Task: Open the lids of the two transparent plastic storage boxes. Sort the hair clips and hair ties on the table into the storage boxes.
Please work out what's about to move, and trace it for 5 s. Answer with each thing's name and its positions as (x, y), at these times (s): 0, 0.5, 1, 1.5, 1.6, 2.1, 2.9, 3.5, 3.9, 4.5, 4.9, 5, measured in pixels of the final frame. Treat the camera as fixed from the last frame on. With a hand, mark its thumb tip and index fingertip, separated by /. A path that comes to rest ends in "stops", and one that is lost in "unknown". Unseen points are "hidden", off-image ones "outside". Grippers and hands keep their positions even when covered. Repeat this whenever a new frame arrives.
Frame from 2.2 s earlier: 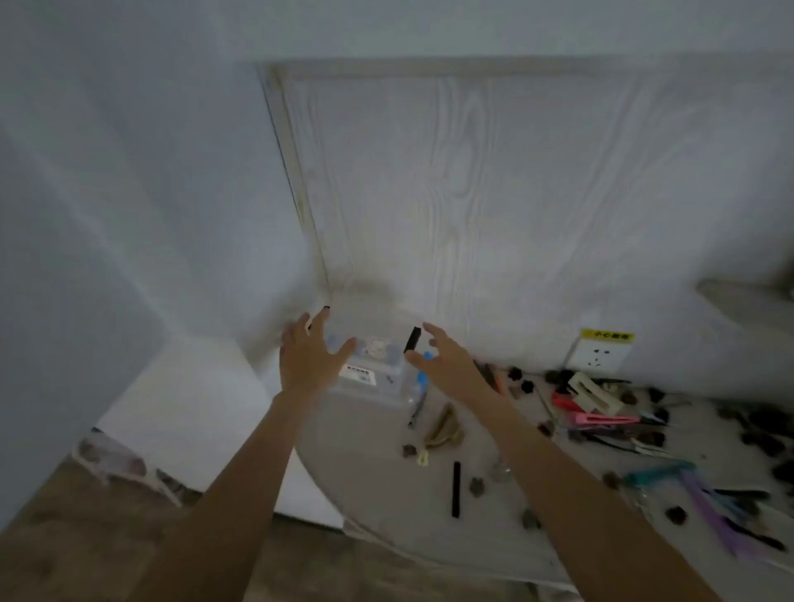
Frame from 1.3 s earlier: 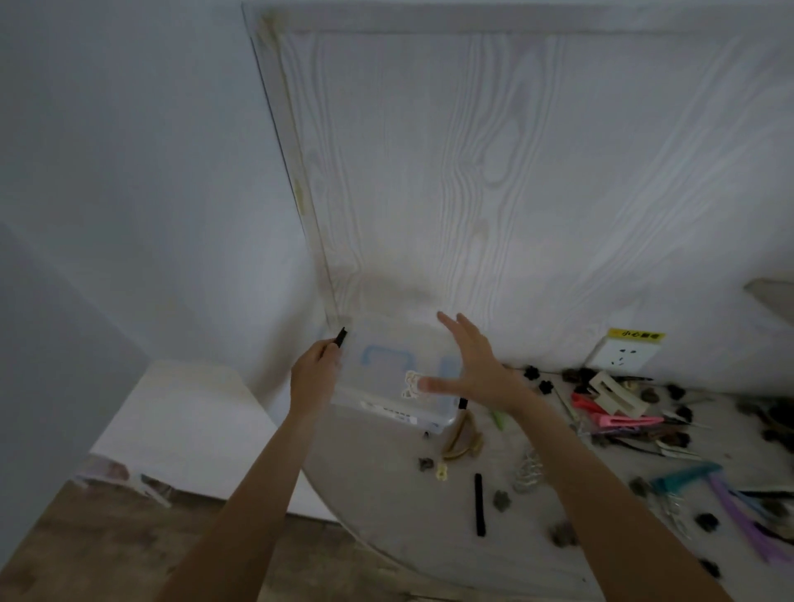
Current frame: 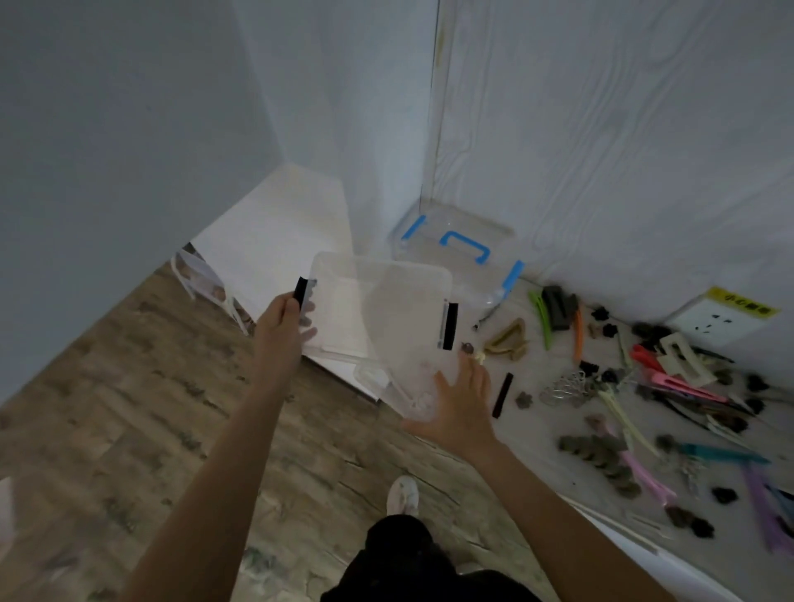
clear box with black latches: (376, 325) (403, 338) (419, 342) stops
clear box with blue latches: (459, 263) (459, 263) (459, 263) (459, 263) (459, 263) (479, 272) (469, 282) (446, 277) (440, 266) stops
clear lid with blue handle: (463, 246) (463, 246) (463, 246) (463, 246) (463, 246) (489, 256) (489, 220) (475, 236) stops
tan claw clip: (506, 340) (506, 340) (506, 340) (506, 340) (506, 340) (506, 340) (506, 340) (506, 340) (513, 340) (522, 340) (600, 340) (605, 341)
silver wire claw clip: (568, 389) (568, 389) (568, 389) (568, 389) (568, 389) (568, 389) (568, 389) (568, 389) (568, 389) (568, 389) (612, 378) (624, 376)
olive wavy claw clip: (600, 462) (600, 462) (600, 462) (600, 462) (600, 462) (600, 462) (600, 462) hidden hidden (601, 438) (653, 397) (669, 401)
left hand: (290, 297)/(308, 293) (339, 303)/(348, 306) (410, 279)/(409, 255) (445, 265)/(420, 223) (441, 254)/(419, 222) (425, 236)/(427, 231) (422, 272)/(420, 266) (429, 281)/(423, 281) (527, 328)/(541, 307) (539, 374)/(531, 345) (633, 362)/(617, 345) (612, 362)/(604, 345)
right hand: (397, 422)/(427, 363) (482, 364)/(472, 342) (520, 288)/(529, 285) (536, 285)/(546, 274) (504, 276)/(524, 252) (504, 318)/(511, 283) (545, 214)/(543, 214) (511, 299)/(515, 286) (572, 363)/(583, 342) (570, 446)/(619, 428) (617, 410)/(669, 380) (643, 421)/(691, 392)

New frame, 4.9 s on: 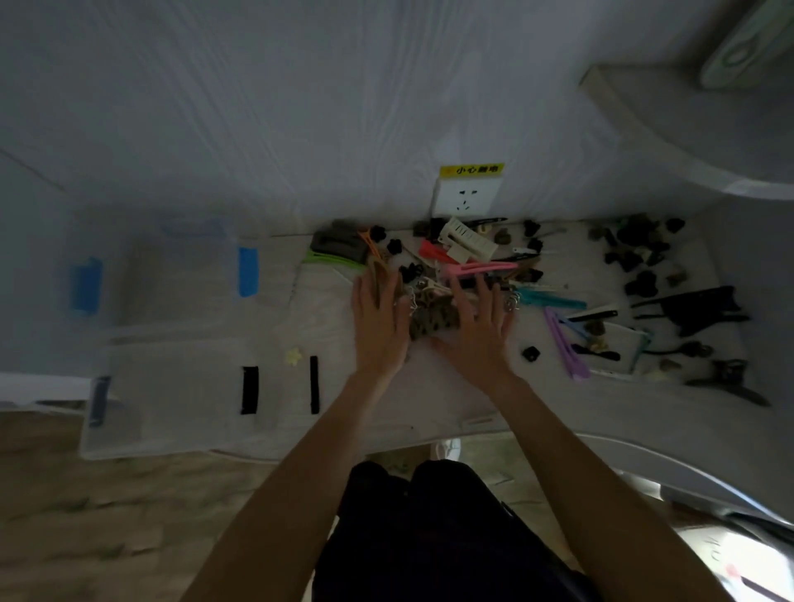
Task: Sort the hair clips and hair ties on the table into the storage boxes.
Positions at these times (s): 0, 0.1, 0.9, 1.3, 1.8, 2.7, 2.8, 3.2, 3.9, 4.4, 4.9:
cream rectangular claw clip: (468, 241) (468, 241) (468, 241) (468, 241) (468, 241) (468, 241) (468, 241) (472, 245) (294, 251) (193, 272) (159, 285)
large black claw clip: (695, 308) (695, 308) (695, 308) (695, 308) (573, 261) (533, 251) (533, 251) (522, 244) (463, 238) (227, 254) (191, 252)
olive wavy claw clip: (433, 318) (440, 322) (420, 340) stops
long purple hair clip: (566, 344) (566, 344) (566, 344) (573, 357) (521, 349) (498, 343) (502, 339) (498, 346) stops
long teal hair clip: (551, 300) (551, 300) (546, 294) (558, 298) (548, 292) (502, 285) stops
left hand: (404, 291)/(395, 269) (386, 301)/(380, 280) (451, 330)/(418, 296) (589, 390)/(593, 328) (547, 353)/(538, 303) (530, 361)/(511, 312) (512, 340)/(494, 300) (460, 253)/(480, 213) (286, 259)/(261, 250) (203, 268)/(184, 267) (137, 276)/(139, 280)
right hand: (424, 333)/(454, 277) (442, 336)/(471, 282) (507, 322)/(511, 298) (710, 350)/(755, 339) (569, 278)/(584, 258) (543, 330)/(565, 295) (531, 320)/(547, 287) (504, 252)/(539, 208) (467, 246)/(487, 250) (237, 251)/(244, 228) (191, 282)/(195, 259)

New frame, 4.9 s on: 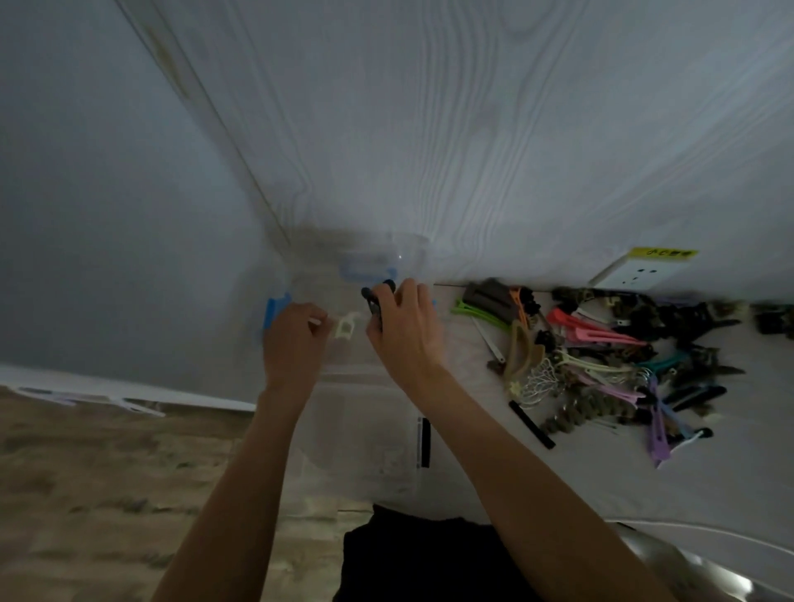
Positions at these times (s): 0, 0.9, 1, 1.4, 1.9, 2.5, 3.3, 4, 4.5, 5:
large black claw clip: (376, 298) (391, 339) stops
tan claw clip: (521, 351) (523, 341) (524, 343) (502, 333) (354, 321) (353, 331) (351, 344) stops
dark gray rectangular claw clip: (490, 299) (490, 299) (490, 299) (488, 296) (493, 292) (373, 308) stops
small black claw clip: hidden hidden hidden hidden hidden hidden (694, 320) (690, 321) (646, 321) (410, 308)
left hand: (326, 316)/(324, 318) (550, 354)/(526, 314) (552, 361)/(529, 321) (527, 334)/(518, 310) (366, 330)/(362, 301) (360, 304)/(357, 292) (579, 315)/(574, 298) (552, 315)/(549, 306) (551, 320)/(553, 312) (361, 356)/(360, 333)
right hand: (377, 328)/(387, 308) (580, 365)/(586, 327) (575, 370)/(575, 341) (527, 322)/(516, 285) (499, 312)/(517, 279) (398, 317)/(390, 282) (628, 346)/(623, 326) (714, 327)/(717, 306) (640, 338)/(629, 328) (407, 321)/(405, 297)

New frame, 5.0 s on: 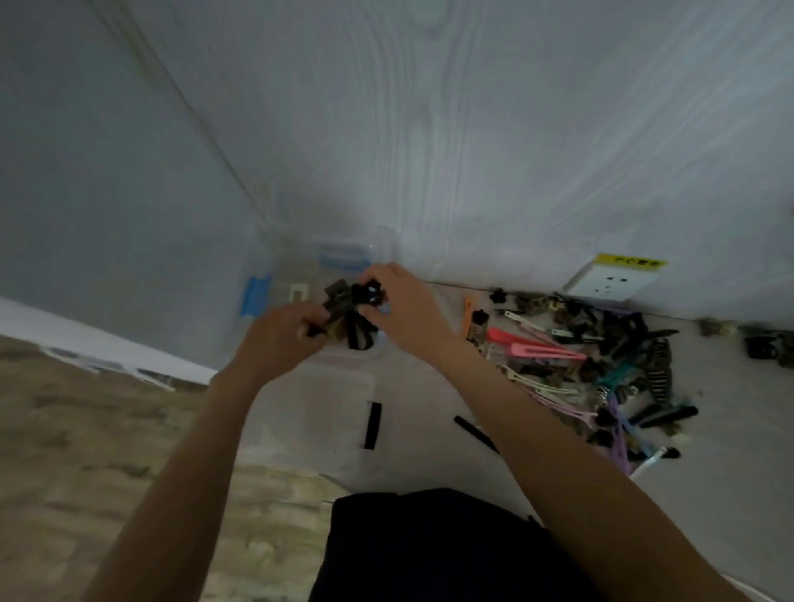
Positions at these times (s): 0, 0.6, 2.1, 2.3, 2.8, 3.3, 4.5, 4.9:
long black toothed claw clip: hidden hidden (401, 301) (298, 284) (289, 285) (293, 295) (294, 303) (294, 303)
brown toothed claw clip: (659, 369) (659, 369) (527, 355) (421, 315) (332, 287) (344, 309) (331, 310) (331, 310)
olive wavy claw clip: (553, 422) (553, 422) (553, 422) hidden hidden hidden (532, 436) (572, 426)
left hand: (322, 337)/(325, 316) (551, 350)/(565, 332) (404, 313)/(400, 313) (306, 296)/(292, 287) (291, 299)/(287, 287) (287, 295)/(288, 273) (494, 407)/(505, 366) (488, 413)/(498, 373)
right hand: (362, 305)/(363, 282) (643, 404)/(641, 388) (523, 355)/(526, 336) (422, 316)/(426, 311) (319, 297)/(331, 270) (349, 307)/(354, 292) (543, 445)/(556, 414) (554, 408)/(587, 411)

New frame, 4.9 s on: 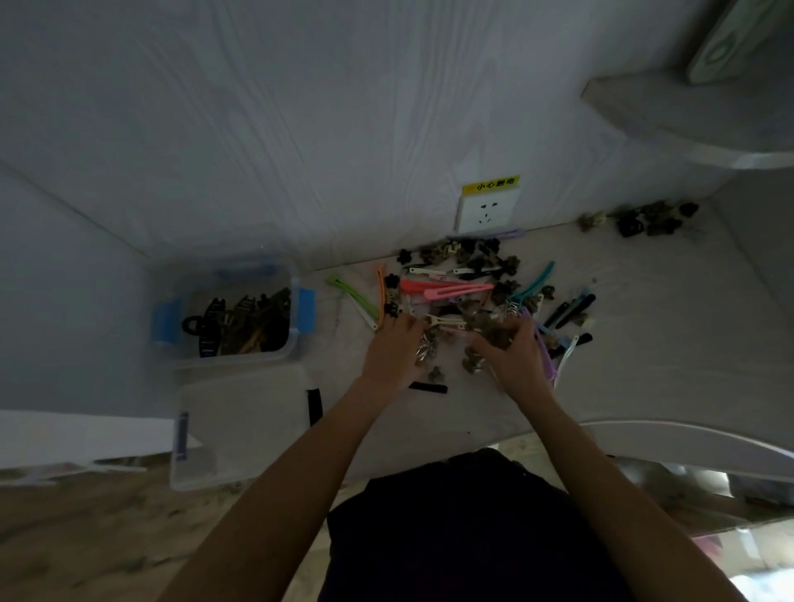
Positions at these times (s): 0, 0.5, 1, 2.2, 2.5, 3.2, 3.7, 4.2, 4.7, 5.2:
silver wire claw clip: (423, 345) (371, 297) (244, 333) (264, 332) stops
olive wavy claw clip: (488, 344) (473, 304) (330, 247) (244, 293) stops
long orange hair clip: (381, 289) (381, 289) (381, 289) (381, 289) (382, 278) (399, 298) (377, 299) (391, 319) (374, 326) (382, 333)
bunch of pink and red hair clips: (447, 290) (447, 290) (447, 290) (447, 290) (447, 290) (442, 287) (440, 292) (427, 293) (436, 280) (430, 306)
left hand: (423, 362)/(421, 325) (375, 306)/(363, 266) (254, 343)/(252, 305) (360, 301)/(359, 282) (386, 284)/(379, 273) (400, 309)/(402, 296) (378, 316)/(373, 299) (389, 333)/(375, 316) (367, 334)/(364, 339) (384, 345)/(372, 343)
right hand: (469, 334)/(499, 328) (455, 314)/(473, 298) (309, 263)/(323, 244) (446, 327)/(435, 314) (492, 352)/(483, 341) (467, 295)/(463, 291) (464, 317)/(465, 294) (434, 304)/(439, 288) (464, 295)/(455, 279) (441, 303)/(432, 294)

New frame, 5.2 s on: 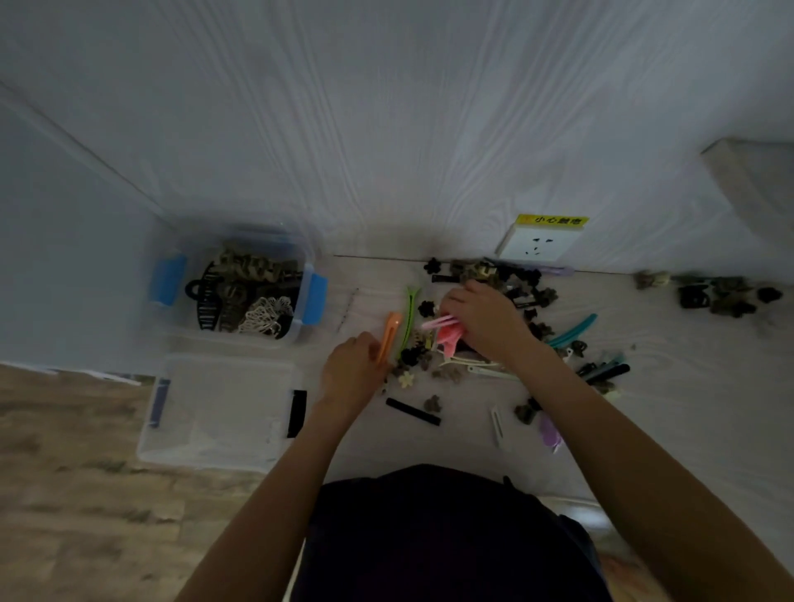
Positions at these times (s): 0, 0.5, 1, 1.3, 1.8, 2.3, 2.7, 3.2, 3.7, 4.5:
long orange hair clip: (388, 338) (395, 312) (268, 274) (274, 318) (263, 393) stops
bunch of pink and red hair clips: (445, 331) (443, 318) (454, 285) (393, 299) (258, 352) (218, 417) (233, 426) stops
long green hair clip: (409, 315) (409, 315) (409, 315) (409, 315) (409, 315) (409, 315) (409, 315) (409, 315) (409, 315) (424, 281)
left hand: (387, 357)/(374, 351) (384, 334)/(379, 330) (238, 291)/(241, 274) (237, 337)/(248, 320) (206, 396)/(218, 370) (167, 386)/(163, 365) (229, 383)/(234, 358) (380, 339)/(371, 311) (397, 308)/(395, 307) (415, 291)/(411, 283)
right hand: (459, 329)/(451, 318) (441, 347)/(458, 312) (426, 283)/(432, 288) (367, 290)/(366, 294) (226, 363)/(235, 355) (207, 416)/(211, 381) (364, 344)/(353, 331) (429, 356)/(426, 339) (484, 329)/(480, 312) (475, 336)/(469, 336)

